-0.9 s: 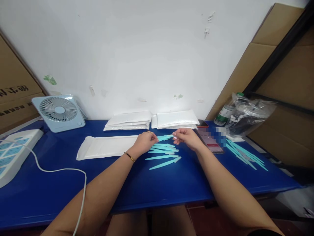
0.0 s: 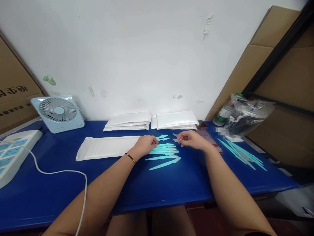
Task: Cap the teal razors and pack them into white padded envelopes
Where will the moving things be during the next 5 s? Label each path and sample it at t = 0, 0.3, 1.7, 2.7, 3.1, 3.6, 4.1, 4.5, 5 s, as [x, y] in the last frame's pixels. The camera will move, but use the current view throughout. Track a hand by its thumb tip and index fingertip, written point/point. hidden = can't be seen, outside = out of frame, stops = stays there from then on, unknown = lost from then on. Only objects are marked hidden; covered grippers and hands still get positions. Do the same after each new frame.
clear razor cap: hidden hidden hidden hidden [176, 136] [174, 135] [174, 132] [175, 129] [173, 132]
left hand: [156, 145]/[157, 145] [156, 142]/[157, 143] [155, 140]/[154, 140] [156, 138]/[154, 139] [157, 139]/[154, 138] [152, 137]/[151, 139] [154, 136]/[152, 138] stops
right hand: [180, 143]/[178, 142] [179, 143]/[178, 143] [176, 141]/[175, 140] [176, 137]/[174, 136] [178, 136]/[177, 136] [175, 135]/[175, 135] [175, 134]/[175, 131] [178, 130]/[177, 128] [175, 130]/[175, 133]

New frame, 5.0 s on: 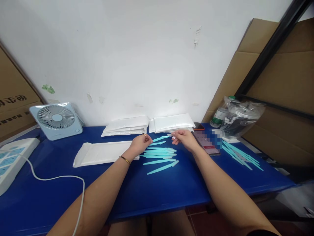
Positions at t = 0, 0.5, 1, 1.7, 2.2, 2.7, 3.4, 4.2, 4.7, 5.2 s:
white padded envelope: [106, 153] [106, 153] [106, 153] [106, 153] [106, 153] [106, 153] [108, 154] [140, 163] [142, 180] [143, 184]
bunch of teal razors: [160, 156] [160, 156] [164, 156] [165, 156] [164, 155] [163, 145] [160, 145] [167, 139] [186, 169] [189, 173]
clear razor cap: [169, 135] [178, 138] [168, 142] hidden hidden hidden hidden hidden hidden hidden
left hand: [152, 141]/[151, 143] [152, 142]/[152, 143] [163, 154]/[158, 142] [165, 172]/[161, 145] [161, 158]/[160, 155] [158, 150]/[157, 146] [156, 157]/[152, 140] [139, 187]/[132, 153] [140, 196]/[144, 162] [144, 200]/[147, 166]
right hand: [172, 134]/[172, 136] [180, 135]/[178, 134] [171, 142]/[169, 142] [168, 152]/[164, 141] [169, 159]/[164, 154] [166, 141]/[161, 133] [168, 149]/[167, 147] [172, 143]/[173, 144] [200, 169]/[197, 166] [207, 173]/[202, 170]

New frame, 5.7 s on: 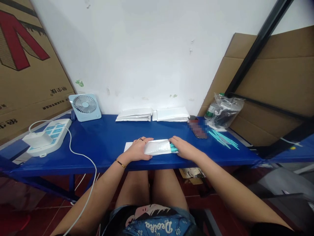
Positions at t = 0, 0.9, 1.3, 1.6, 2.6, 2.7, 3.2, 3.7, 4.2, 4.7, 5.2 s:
white padded envelope: [151, 147] [152, 148] [156, 142] [156, 139] [156, 151] [156, 151] [153, 145] [126, 100] [130, 108] stops
white padded envelope: [172, 113] [172, 113] [172, 113] [172, 113] [172, 113] [172, 113] [172, 113] [172, 113] [171, 113] [168, 111] [155, 120]
bunch of teal razors: [174, 148] [175, 153] [165, 156] [162, 152] hidden hidden hidden hidden hidden hidden hidden
left hand: [151, 158]/[154, 139] [155, 159]/[159, 141] [151, 150]/[159, 144] [156, 153]/[155, 153] [149, 169]/[150, 166] [152, 174]/[153, 166] [150, 162]/[153, 157] [129, 147]/[128, 139] [132, 149]/[133, 142] [163, 144]/[166, 138] [151, 107]/[142, 98]
right hand: [178, 150]/[169, 142] [176, 144]/[171, 140] [173, 156]/[170, 154] [169, 149]/[171, 150] [168, 167]/[166, 169] [169, 167]/[166, 169] [162, 159]/[157, 157] [144, 98]/[147, 101] [182, 108]/[186, 109] [180, 110]/[183, 107] [173, 130]/[168, 128]

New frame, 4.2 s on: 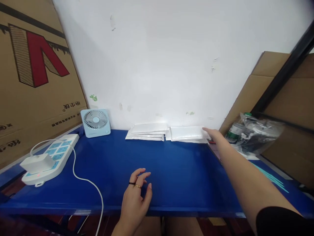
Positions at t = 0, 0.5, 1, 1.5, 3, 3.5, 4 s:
white padded envelope: [189, 132] [196, 136] [178, 147] [177, 131] [136, 153] stops
left hand: [148, 185]/[149, 173] [195, 188]/[193, 174] [183, 138]/[167, 122] [192, 116]/[178, 108] [176, 156]/[174, 151] [176, 146]/[175, 150] [175, 151]/[174, 148]
right hand: [202, 128]/[207, 129] [211, 136]/[214, 132] [197, 158]/[191, 154] [187, 152]/[184, 150] [179, 151]/[183, 157] [181, 139]/[187, 146] [184, 158]/[186, 157]

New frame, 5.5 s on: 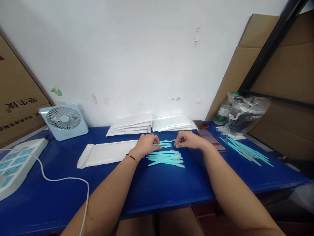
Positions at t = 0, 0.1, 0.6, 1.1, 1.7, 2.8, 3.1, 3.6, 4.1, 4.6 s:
left hand: [162, 148]/[158, 145] [163, 152]/[160, 149] [159, 146]/[156, 145] [159, 146]/[157, 145] [164, 147]/[162, 149] [158, 143]/[156, 144] [165, 156]/[161, 154] [161, 147]/[157, 145] [162, 151]/[159, 151] [164, 161]/[161, 159]

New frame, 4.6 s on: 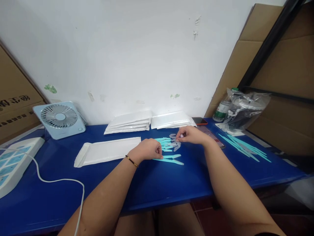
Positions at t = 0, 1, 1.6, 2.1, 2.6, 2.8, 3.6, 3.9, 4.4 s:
left hand: [163, 158]/[159, 156] [162, 154]/[160, 155] [155, 133]/[156, 135] [155, 131]/[155, 137] [159, 134]/[158, 138] [154, 133]/[155, 134] [159, 142]/[157, 141] [156, 142]/[155, 144] [153, 138]/[153, 139]
right hand: [177, 141]/[177, 141] [175, 142]/[174, 142] [177, 129]/[177, 127] [174, 125]/[174, 128] [169, 132]/[168, 135] [175, 129]/[174, 130] [176, 136]/[175, 137] [175, 136]/[175, 137] [173, 134]/[172, 135]

